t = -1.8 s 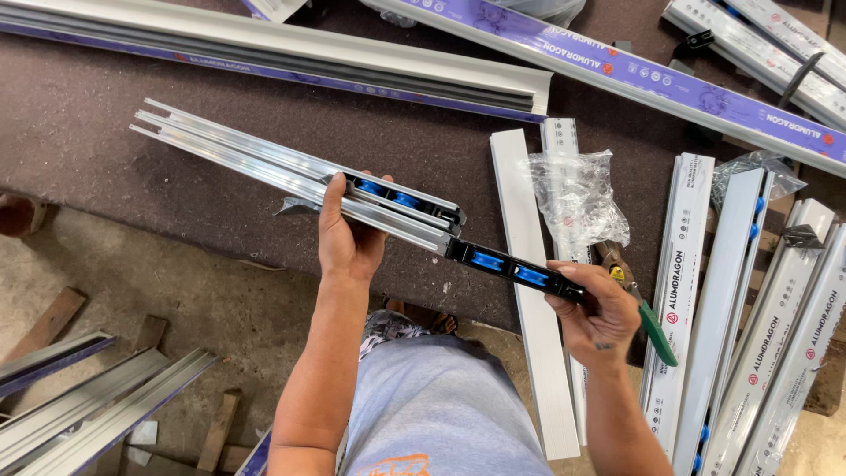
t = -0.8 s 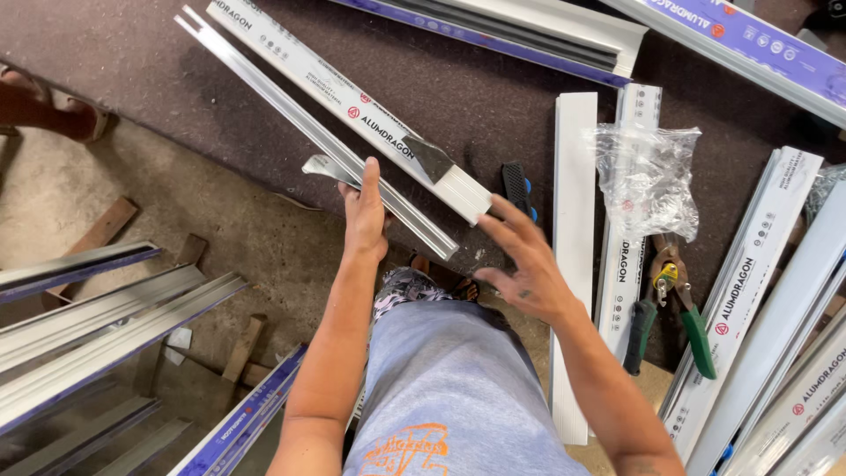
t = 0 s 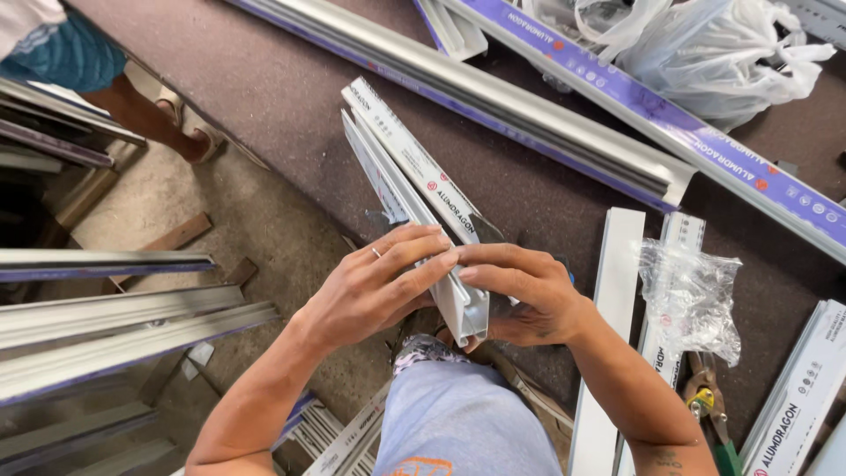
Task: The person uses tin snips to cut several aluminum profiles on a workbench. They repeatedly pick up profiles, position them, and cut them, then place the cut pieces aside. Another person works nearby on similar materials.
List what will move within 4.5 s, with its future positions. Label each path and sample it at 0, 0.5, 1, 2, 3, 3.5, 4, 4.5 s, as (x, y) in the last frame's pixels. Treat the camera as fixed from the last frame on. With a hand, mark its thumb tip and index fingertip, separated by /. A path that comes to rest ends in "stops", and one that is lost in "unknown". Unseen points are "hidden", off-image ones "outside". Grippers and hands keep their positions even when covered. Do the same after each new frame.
short aluminum channel profile with torn film: (410, 216) (410, 231) (401, 237) (441, 220) (443, 247) (415, 200) (414, 215) (376, 204)
short aluminum channel profile with torn film: (426, 175) (426, 175) (426, 175) (426, 175) (426, 175) (433, 181) (425, 203) (408, 182)
black roller assembly with blue wheels: (558, 281) (558, 281) (558, 281) (604, 398) (516, 353) (501, 280) (485, 301) (474, 318)
left hand: (434, 299)/(451, 258) (434, 310)/(429, 282) (462, 325)/(446, 314) (514, 314)/(512, 295) (498, 373)/(498, 320) (434, 230)/(410, 212) (427, 210)/(419, 215) (429, 212)/(413, 190)
right hand: (462, 335)/(463, 273) (469, 342)/(465, 299) (506, 328)/(519, 258) (587, 412)/(628, 390) (516, 394)/(541, 359) (509, 308)/(522, 285) (491, 335)/(503, 303) (494, 342)/(497, 319)

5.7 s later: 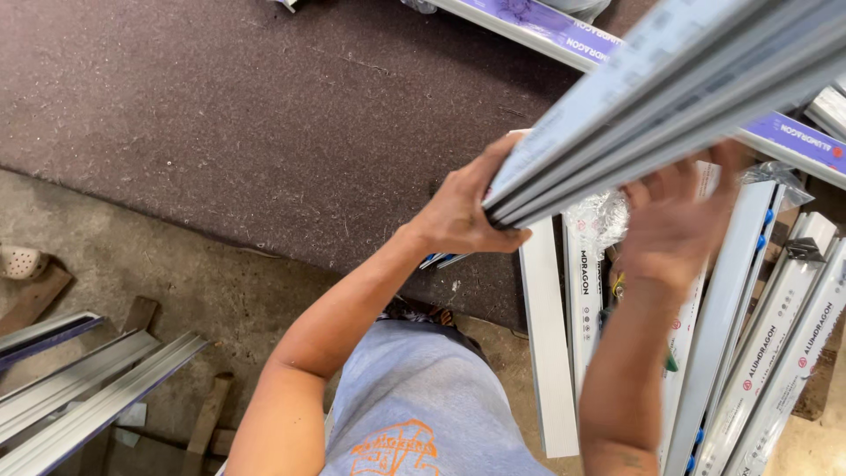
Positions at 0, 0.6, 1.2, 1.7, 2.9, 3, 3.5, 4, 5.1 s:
short aluminum channel profile with torn film: (634, 152) (628, 251) (406, 164) (402, 139) (362, 130) stops
short aluminum channel profile with torn film: (621, 99) (628, 224) (414, 142) (411, 115) (371, 108) stops
black roller assembly with blue wheels: hidden hidden hidden (282, 61) (237, 71) stops
black roller assembly with blue wheels: hidden hidden hidden hidden hidden outside (429, 143) stops
left hand: (520, 237)/(524, 134) (463, 211)/(497, 181) (304, 93)/(323, 61) outside/(238, 4) outside outside outside outside outside
right hand: (668, 211)/(704, 136) (791, 274)/(798, 240) (493, 274)/(492, 265) (500, 246)/(533, 215) (501, 234)/(521, 215) (500, 238)/(520, 220) (494, 244)/(515, 225) (504, 239)/(520, 214) (486, 117)/(488, 59)

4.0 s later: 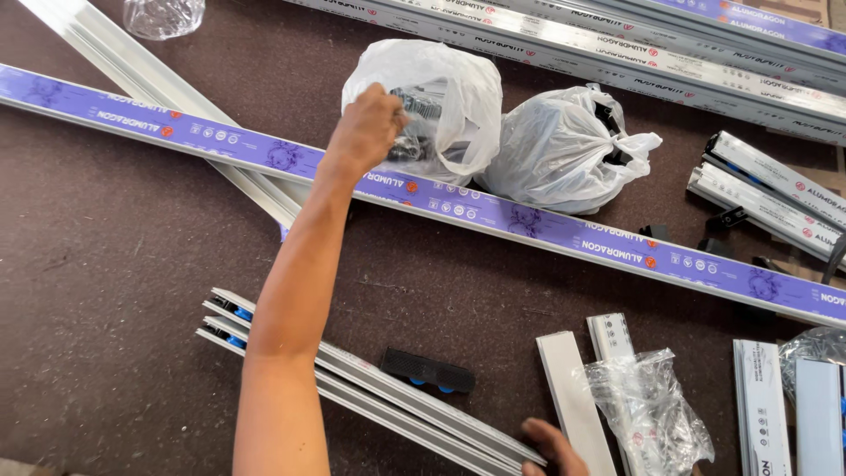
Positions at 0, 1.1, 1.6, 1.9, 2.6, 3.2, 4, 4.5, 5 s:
short aluminum channel profile with torn film: (364, 405) (364, 405) (364, 405) (401, 429) outside outside (400, 459) (406, 450) (406, 442)
short aluminum channel profile with torn film: (374, 378) (374, 378) (374, 378) (407, 402) (426, 475) outside (416, 444) (425, 433) (425, 433)
black roller assembly with blue wheels: (234, 340) (234, 340) (234, 340) (272, 344) (281, 379) (274, 392) (286, 366) (296, 365) (308, 367)
black roller assembly with blue wheels: (427, 372) (427, 372) (427, 372) (427, 372) (427, 372) (427, 372) (427, 372) (535, 403) (553, 441)
black roller assembly with blue wheels: hidden (499, 339) outside outside outside outside outside outside outside
left hand: (405, 121)/(396, 120) (376, 217)/(354, 181) outside/(515, 430) (489, 468)/(512, 437) outside outside outside outside outside
right hand: (523, 450)/(534, 412) (496, 389)/(487, 311) outside outside outside outside (542, 453)/(541, 422) (544, 414)/(554, 385) (542, 446)/(556, 417)

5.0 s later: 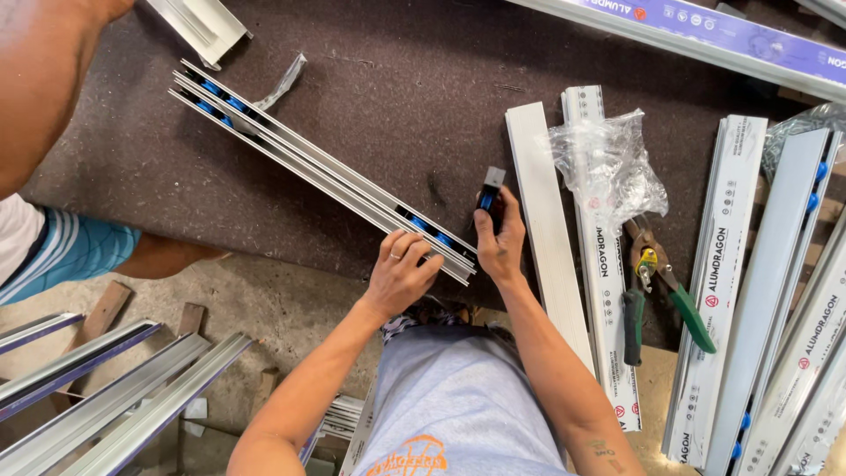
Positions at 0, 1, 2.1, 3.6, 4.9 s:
short aluminum channel profile with torn film: (321, 184) (320, 191) (331, 187) (371, 179) (371, 179)
short aluminum channel profile with torn film: (328, 160) (328, 160) (339, 163) (393, 169) (393, 169)
black roller assembly with blue wheels: (214, 114) (200, 124) (224, 123) (293, 77) hidden
black roller assembly with blue wheels: (490, 201) (512, 294) (428, 245) (456, 277) (456, 277)
black roller assembly with blue wheels: (431, 230) (431, 230) (437, 220) (474, 265) (474, 265)
short white aluminum profile: (551, 254) (551, 254) (551, 254) (544, 250) (593, 341)
left hand: (436, 262)/(440, 256) (428, 266)/(428, 256) (411, 261)/(385, 212) (426, 251)/(445, 192) (599, 373)/(583, 340)
right hand: (481, 208)/(500, 183) (516, 296)/(517, 285) (496, 263)/(517, 216) (548, 394)/(609, 360) outside

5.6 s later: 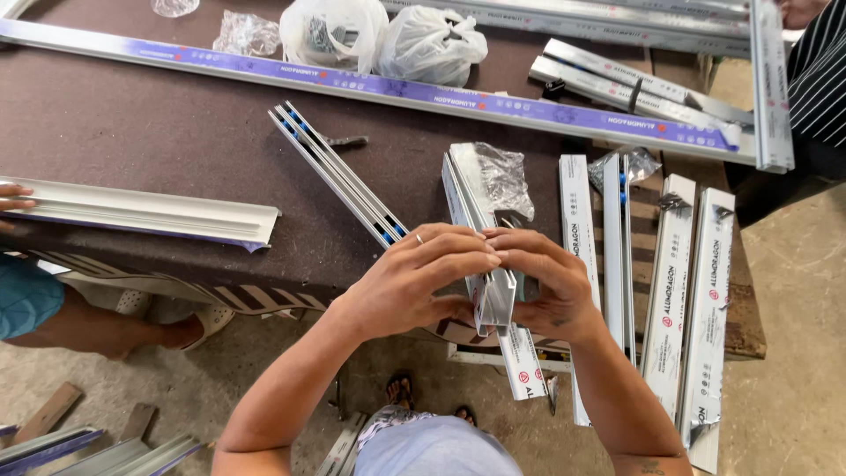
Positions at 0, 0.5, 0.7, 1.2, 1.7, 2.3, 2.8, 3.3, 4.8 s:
short white aluminum profile: (476, 231) (477, 227) (477, 233) (480, 232) (580, 273) (429, 251) (424, 217) (443, 246) (444, 244)
left hand: (476, 316)/(499, 261) (482, 324)/(494, 270) (478, 324)/(496, 270) (490, 315)/(499, 278) (436, 253)/(455, 245) (390, 284)/(359, 256) (492, 294)/(460, 244) (459, 323)/(456, 287) (489, 357)/(474, 314)
right hand: (484, 321)/(494, 257) (488, 322)/(515, 268) (495, 329)/(507, 270) (496, 317)/(510, 261) (588, 247)/(605, 192) (611, 214)/(605, 207) (467, 322)/(475, 249) (472, 352)/(474, 308) (525, 339)/(585, 282)

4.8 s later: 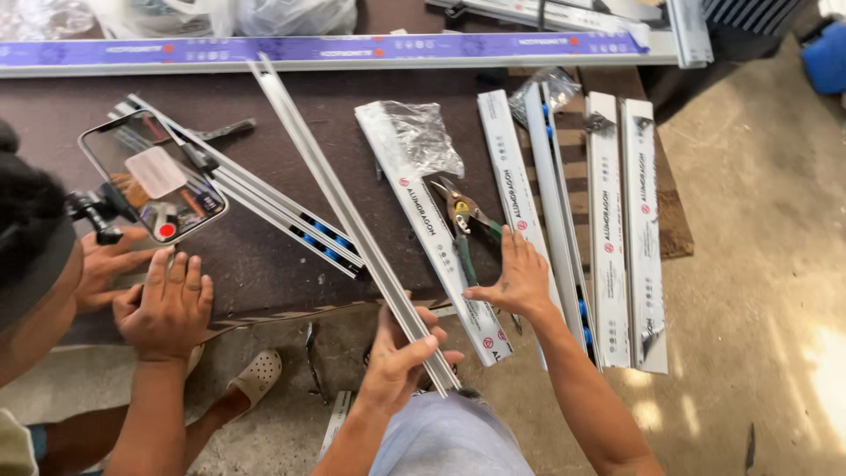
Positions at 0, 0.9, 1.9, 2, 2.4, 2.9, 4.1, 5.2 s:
short white aluminum profile: (357, 231) (285, 171) (286, 168) (291, 171) (300, 170) (315, 171) (299, 154) (256, 153)
green-handled tin snips: (468, 222) (505, 288) (420, 386) (420, 388) (392, 403) (382, 412) (377, 399) (459, 303)
left hand: (431, 340)/(409, 295) (366, 243)/(330, 186) (351, 262)/(307, 179) (352, 265)/(308, 180) (351, 287)/(305, 188) (354, 285)/(313, 187) (342, 259)/(293, 160) (290, 191)/(285, 123)
right hand: (470, 298)/(515, 226) (502, 359)/(483, 314) (500, 458)/(420, 417) (497, 444)/(421, 421) (467, 452)/(395, 445) outside outside/(399, 473) (464, 387)/(432, 342)

